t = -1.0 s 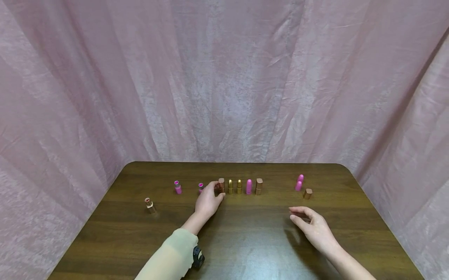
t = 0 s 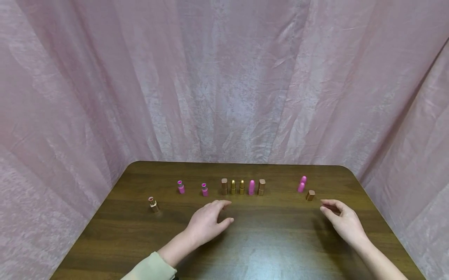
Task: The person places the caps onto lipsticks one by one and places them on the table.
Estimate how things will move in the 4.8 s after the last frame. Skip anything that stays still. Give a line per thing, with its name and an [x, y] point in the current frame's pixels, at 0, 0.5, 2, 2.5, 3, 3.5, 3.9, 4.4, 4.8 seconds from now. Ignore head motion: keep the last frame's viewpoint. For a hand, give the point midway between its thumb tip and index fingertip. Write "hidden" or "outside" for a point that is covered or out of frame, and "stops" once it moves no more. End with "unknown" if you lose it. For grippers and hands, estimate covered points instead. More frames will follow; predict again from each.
rose-gold lipstick cap: [310, 195] [310, 195] [311, 193] [311, 194] [303, 201] [293, 210] stops
left hand: [230, 210] [247, 225] [270, 250] [265, 245] [251, 233] [231, 220] [203, 202] [152, 184] [142, 198]
right hand: [318, 203] [319, 197] [305, 195] [306, 195] [298, 200] [290, 207] stops

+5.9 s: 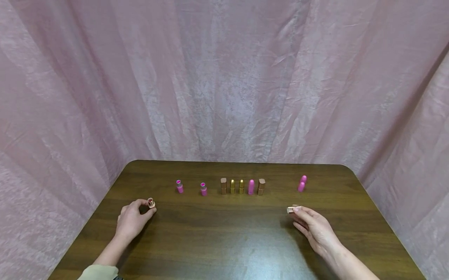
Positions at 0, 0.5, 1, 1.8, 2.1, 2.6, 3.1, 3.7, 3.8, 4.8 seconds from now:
rose-gold lipstick cap: [293, 209] [295, 208] [295, 208] [283, 209] [276, 212] [266, 215] [261, 216] [257, 217] [257, 217] [247, 209]
rose-gold lipstick tube: [151, 204] [155, 207] [176, 206] [225, 213] [238, 215] [244, 216] [244, 216] [245, 219] [245, 219] [243, 214]
left hand: [151, 206] [155, 208] [173, 209] [220, 215] [232, 216] [239, 217] [242, 217] [243, 219] [243, 220] [241, 214]
right hand: [291, 206] [292, 204] [291, 204] [279, 207] [272, 209] [263, 213] [258, 213] [254, 216] [253, 216] [270, 207]

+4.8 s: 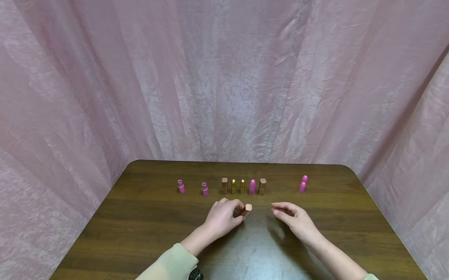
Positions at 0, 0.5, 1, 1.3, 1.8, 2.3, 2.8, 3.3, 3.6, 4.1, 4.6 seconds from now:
rose-gold lipstick cap: [248, 208] [264, 200] stops
rose-gold lipstick tube: [244, 214] [261, 205] stops
pink lipstick cap: [302, 187] [302, 187] [302, 187] [302, 187] [302, 187] [302, 187] [302, 186] [306, 184] [310, 186] [317, 191] [316, 196]
left hand: [242, 214] [259, 206] [261, 203] [260, 205] [251, 216] [263, 242] [268, 248] [265, 246] [261, 243] [225, 212] [176, 189]
right hand: [271, 207] [292, 204] [300, 206] [302, 204] [310, 195] [306, 188] [299, 187] [303, 185] [306, 186] [312, 189] [310, 194]

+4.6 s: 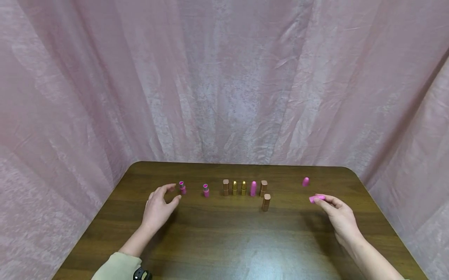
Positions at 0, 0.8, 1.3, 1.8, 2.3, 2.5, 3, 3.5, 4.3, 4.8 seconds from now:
pink lipstick cap: [317, 198] [315, 203] [313, 206] [312, 209] [309, 212] [307, 213] [294, 217] [280, 224] [268, 230] [266, 231]
pink lipstick tube: [182, 188] [182, 187] [182, 187] [180, 196] [192, 205] [198, 208] [221, 215] [246, 224] [252, 229] [251, 230]
left hand: [177, 191] [182, 189] [181, 189] [178, 198] [190, 207] [195, 209] [217, 216] [241, 225] [249, 230] [250, 230]
right hand: [311, 196] [309, 200] [309, 204] [307, 207] [305, 210] [304, 210] [289, 214] [276, 222] [265, 228] [263, 230]

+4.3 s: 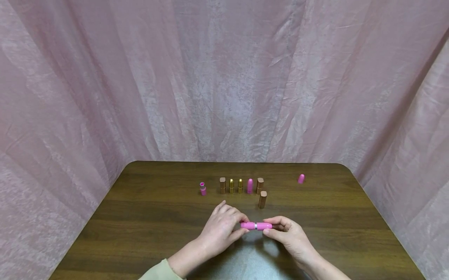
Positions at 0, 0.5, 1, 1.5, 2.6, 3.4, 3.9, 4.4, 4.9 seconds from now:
pink lipstick cap: [265, 226] [262, 227] [263, 226] [260, 225] [250, 198] stops
pink lipstick tube: [248, 226] [247, 226] [248, 226] [248, 228] [248, 204] [253, 203] stops
left hand: [246, 227] [246, 227] [248, 228] [248, 229] [247, 203] [250, 201] [239, 205] [239, 222] [253, 242]
right hand: [262, 225] [259, 226] [259, 226] [256, 224] [287, 212] [292, 211] [301, 206] [311, 193] [305, 182]

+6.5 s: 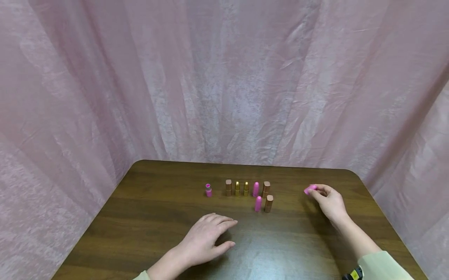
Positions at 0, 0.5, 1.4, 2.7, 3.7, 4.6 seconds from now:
pink lipstick cap: [310, 189] [314, 195] [316, 204] [306, 211] [285, 219] [267, 225]
pink lipstick tube: [208, 190] [208, 190] [208, 190] [216, 203] [243, 217] [250, 225]
left hand: [234, 231] [202, 207] [206, 193] [213, 206] [239, 218] [248, 225]
right hand: [306, 187] [308, 194] [311, 201] [301, 209] [281, 216] [266, 223]

